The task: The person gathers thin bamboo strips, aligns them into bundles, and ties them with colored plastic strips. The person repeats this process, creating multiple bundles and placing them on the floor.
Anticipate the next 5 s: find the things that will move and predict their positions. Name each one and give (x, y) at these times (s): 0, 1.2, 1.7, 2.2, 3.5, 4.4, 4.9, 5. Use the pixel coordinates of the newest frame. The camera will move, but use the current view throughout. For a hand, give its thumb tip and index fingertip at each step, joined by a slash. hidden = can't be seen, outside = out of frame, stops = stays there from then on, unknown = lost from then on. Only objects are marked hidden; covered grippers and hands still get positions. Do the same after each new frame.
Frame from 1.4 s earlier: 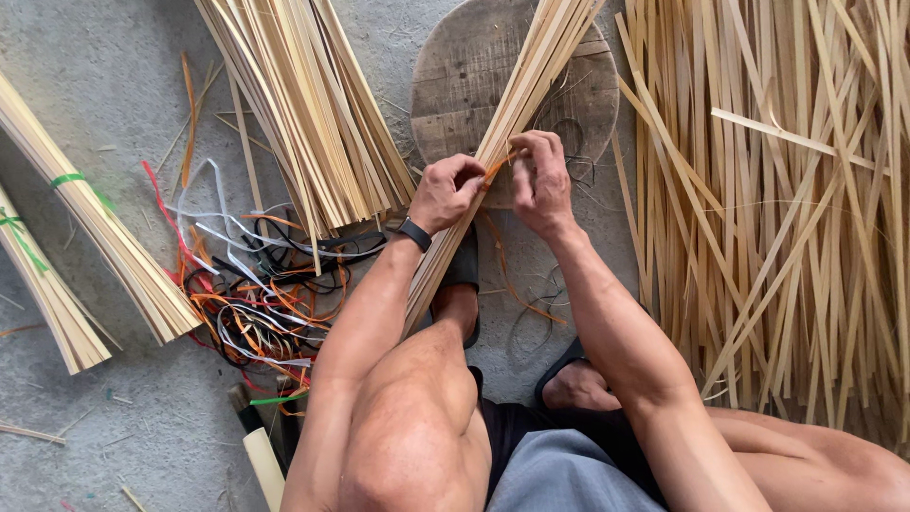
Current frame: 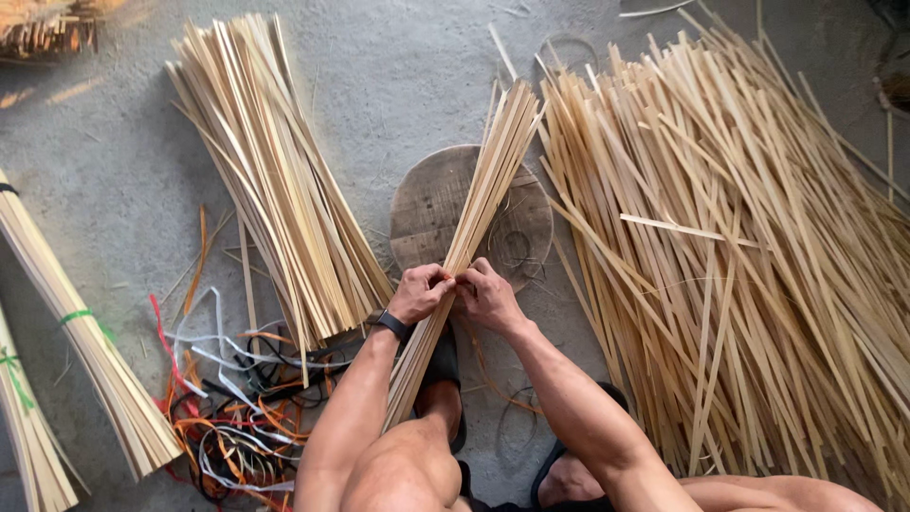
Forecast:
bamboo strip bundle with orange tie: (462, 256) (462, 261) (466, 256) (460, 255) (448, 156) (455, 147) (452, 222) (420, 288)
orange plastic tie: (455, 280) (456, 292) (453, 283) (443, 285) (442, 200) (442, 200) (334, 321) (321, 371)
left hand: (451, 281)/(449, 278) (453, 296)/(449, 291) (448, 296)/(453, 291) (432, 288)/(420, 292) (472, 220)/(457, 216) (476, 226)/(468, 222) (272, 393)/(267, 374) (249, 439)/(249, 407)

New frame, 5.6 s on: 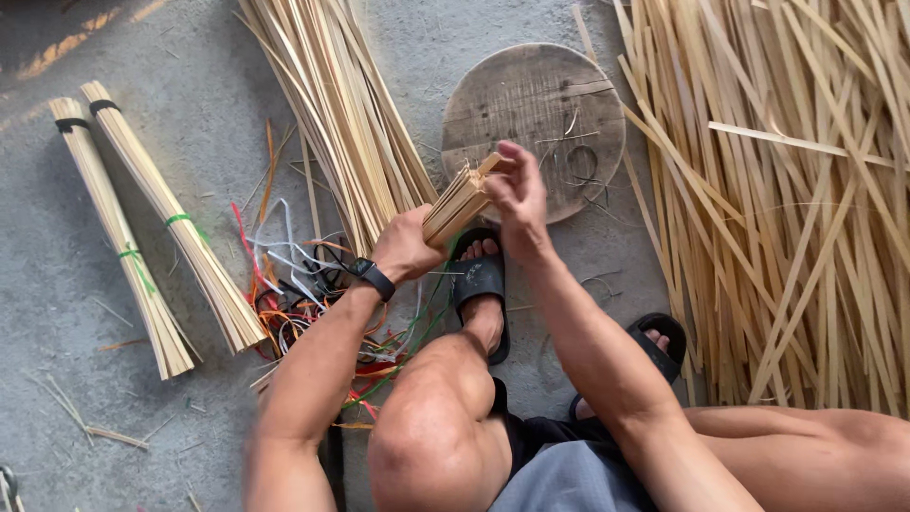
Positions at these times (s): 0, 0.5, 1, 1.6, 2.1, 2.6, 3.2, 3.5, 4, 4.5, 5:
bamboo strip bundle with orange tie: (441, 223) (361, 279) (340, 289) (296, 309) (369, 306) (374, 295) (370, 305) (372, 309) (368, 299) (382, 327) (364, 331)
orange plastic tie: hidden hidden hidden hidden (330, 345) (330, 333) (331, 337) (323, 344) (321, 342) (332, 355) (321, 364)
black rubber strip: hidden hidden hidden (392, 278) (460, 155) (468, 205) (478, 216) (477, 223) (458, 222) (489, 244) (481, 253)
left hand: (444, 246)/(436, 221) (428, 249)/(420, 228) (400, 247)/(386, 212) (345, 243)/(332, 230) (449, 217)/(434, 202) (449, 220)/(423, 166) (453, 224)/(456, 184) (469, 241)/(460, 205) (450, 213)/(441, 184) (484, 256)/(479, 228) (475, 270)/(474, 232)
right hand: (486, 179)/(492, 151) (480, 189)/(463, 165) (385, 177)/(390, 159) (403, 276)/(410, 268) (465, 193)/(451, 196) (489, 232)/(485, 243) (503, 238)/(501, 255) (504, 236)/(498, 247) (482, 273)/(497, 280) (481, 206)/(481, 205) (490, 211)/(492, 217)

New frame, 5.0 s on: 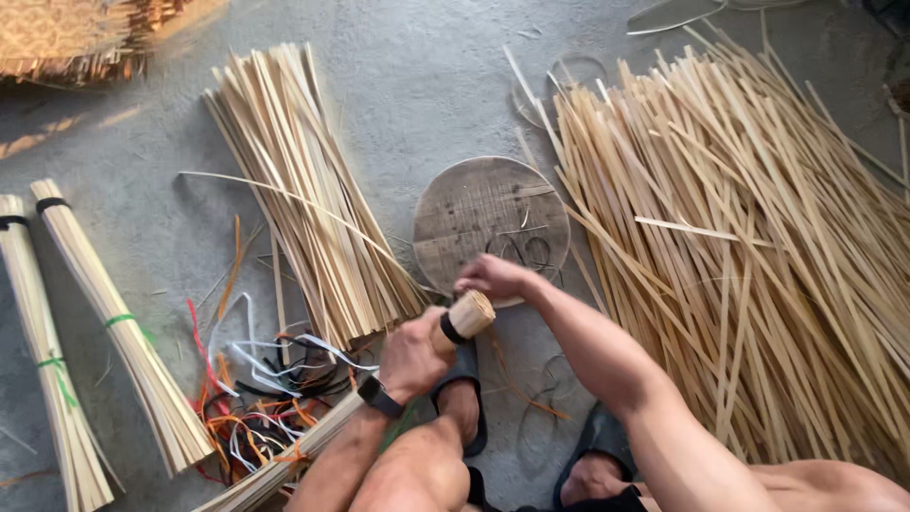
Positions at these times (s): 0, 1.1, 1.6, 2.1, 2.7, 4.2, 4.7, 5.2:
bamboo strip bundle with orange tie: (338, 417) (319, 413) (312, 374) (345, 407) (338, 383) (347, 359) (352, 362) (343, 358)
orange plastic tie: (294, 455) hidden (277, 417) (303, 435) (299, 421) (308, 401) (311, 404) (304, 401)
black rubber strip: (451, 327) (426, 314) (403, 258) (466, 319) (439, 284) (440, 253) (442, 262) (435, 259)
left hand: (446, 343)/(443, 307) (437, 333)/(426, 321) (427, 272)/(397, 246) (474, 339)/(442, 307) (456, 304)/(433, 266) (449, 268)/(432, 231) (441, 282)/(427, 242) (445, 281)/(423, 233)
right hand: (455, 288)/(457, 294) (467, 320)/(460, 325) (488, 337)/(477, 335) (443, 266)/(440, 270) (479, 319)/(484, 319) (511, 328)/(507, 320) (466, 291)/(454, 296) (472, 315)/(462, 316)

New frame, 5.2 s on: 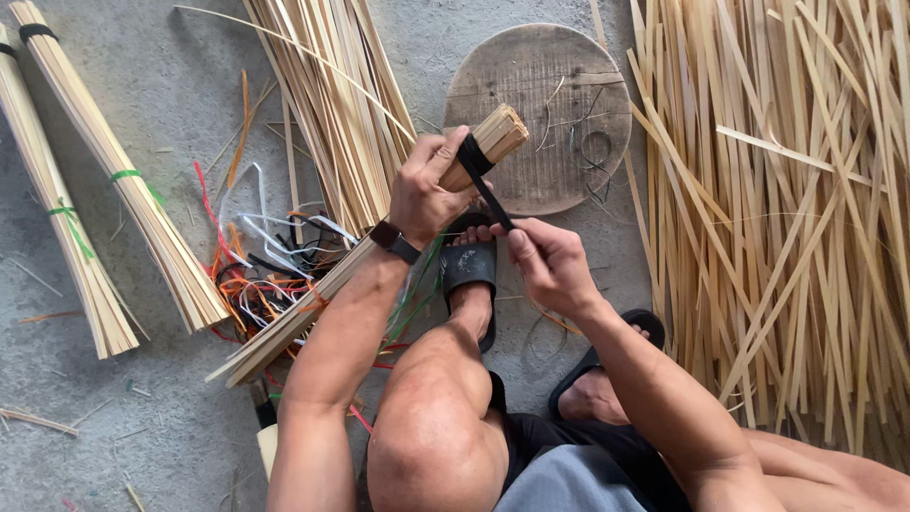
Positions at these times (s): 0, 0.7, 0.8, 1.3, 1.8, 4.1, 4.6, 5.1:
bamboo strip bundle with orange tie: (358, 259) (355, 250) (345, 250) (366, 279) (358, 280) (544, 45) (554, 31) (578, 13)
orange plastic tie: (314, 299) (311, 286) (305, 288) (325, 301) (320, 299) (544, 84) (553, 73) (539, 96)
black rubber strip: (475, 161) (470, 151) (461, 146) (484, 174) (504, 200) hidden hidden hidden
left hand: (481, 188)/(465, 125) (480, 162)/(464, 127) (470, 162)/(453, 126) (511, 220)/(498, 182) (508, 224)/(510, 183) (551, 116)/(542, 101) (552, 117)/(545, 107) (548, 128)/(542, 115)
right hand: (508, 235)/(495, 233) (543, 316)/(570, 317) (565, 299)/(587, 304) (523, 211)/(525, 214) (524, 228)/(530, 229) unknown

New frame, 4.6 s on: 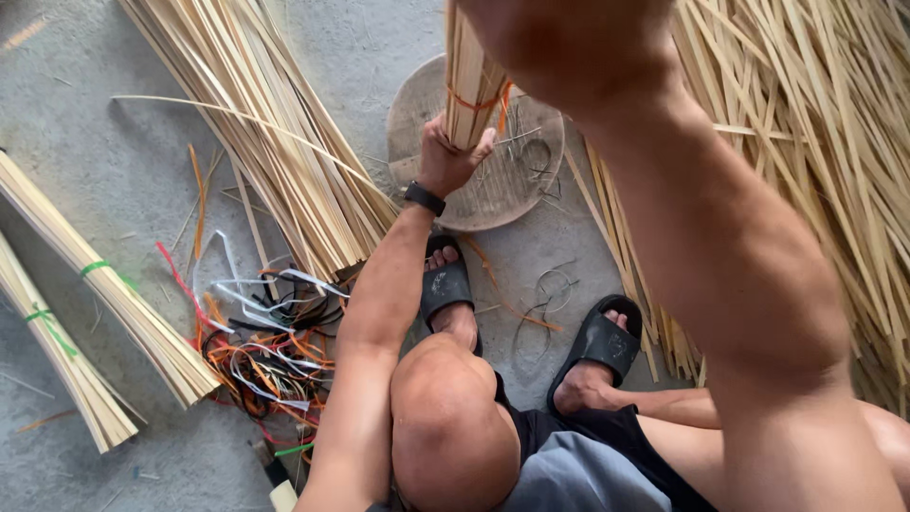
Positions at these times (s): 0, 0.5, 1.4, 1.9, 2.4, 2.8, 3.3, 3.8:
bamboo strip bundle with orange tie: (475, 64) (482, 47) (493, 54) (496, 107) (472, 114) (233, 214) (54, 322) (54, 322)
orange plastic tie: (481, 101) (463, 126) hidden hidden hidden (216, 133) (40, 309) (40, 309)
bunch of loose bamboo strips: (263, 121) (263, 121) (263, 121) (263, 121) (263, 121) (263, 121) (263, 121) (254, 165)
left hand: (489, 140)/(480, 132) (488, 150)/(480, 140) (509, 154)/(494, 142) (533, 165)/(524, 165) (511, 149)/(508, 139) (287, 286)/(273, 282) (163, 337)/(89, 353) (300, 243)/(267, 247)

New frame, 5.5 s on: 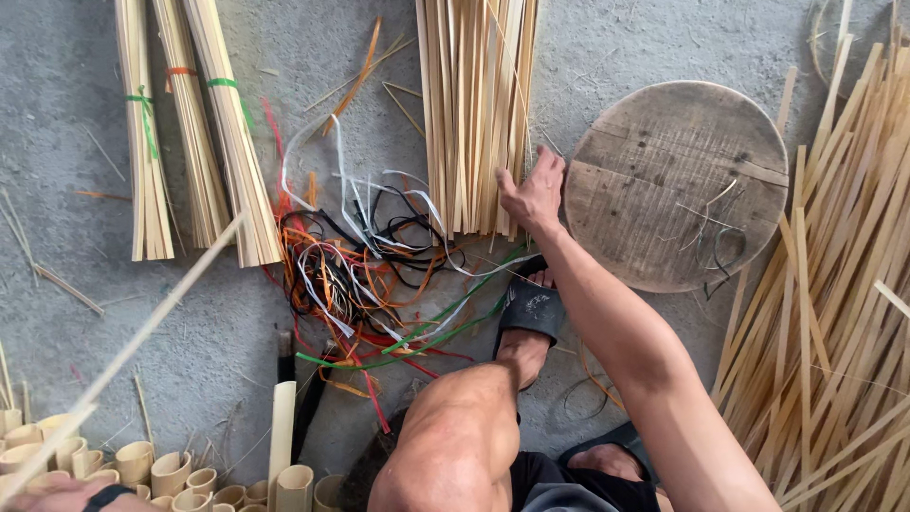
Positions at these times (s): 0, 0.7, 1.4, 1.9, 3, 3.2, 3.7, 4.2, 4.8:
thin curved bamboo strip: (128, 353) (251, 368) stops
single flat bamboo strip: (509, 64) (439, 79) (581, 65) (525, 99) hidden hidden hidden hidden hidden
bunch of loose bamboo strips: (476, 100) (476, 100) (476, 100) (476, 100) (503, 115) (500, 114) (502, 117) (575, 119) (783, 244)
smaller bunch of loose bamboo strips: hidden hidden hidden hidden (456, 115) (465, 114) (468, 116) (472, 108) (524, 105)
left hand: (37, 462)/(13, 470) (479, 118)/(473, 93) (444, 227)/(458, 188) (390, 47)/(336, 14) (488, 190)/(487, 186) (507, 202)/(497, 191) (495, 194)/(486, 201) (488, 186)/(485, 185) (648, 191)/(641, 98)
right hand: (502, 175)/(545, 148) (519, 179)/(518, 174) (633, 223)/(620, 235) (542, 189)/(529, 198) (503, 175)/(501, 174) (493, 175)/(496, 174) (507, 177)/(508, 176) (552, 175)/(558, 167) (682, 312)/(682, 282)

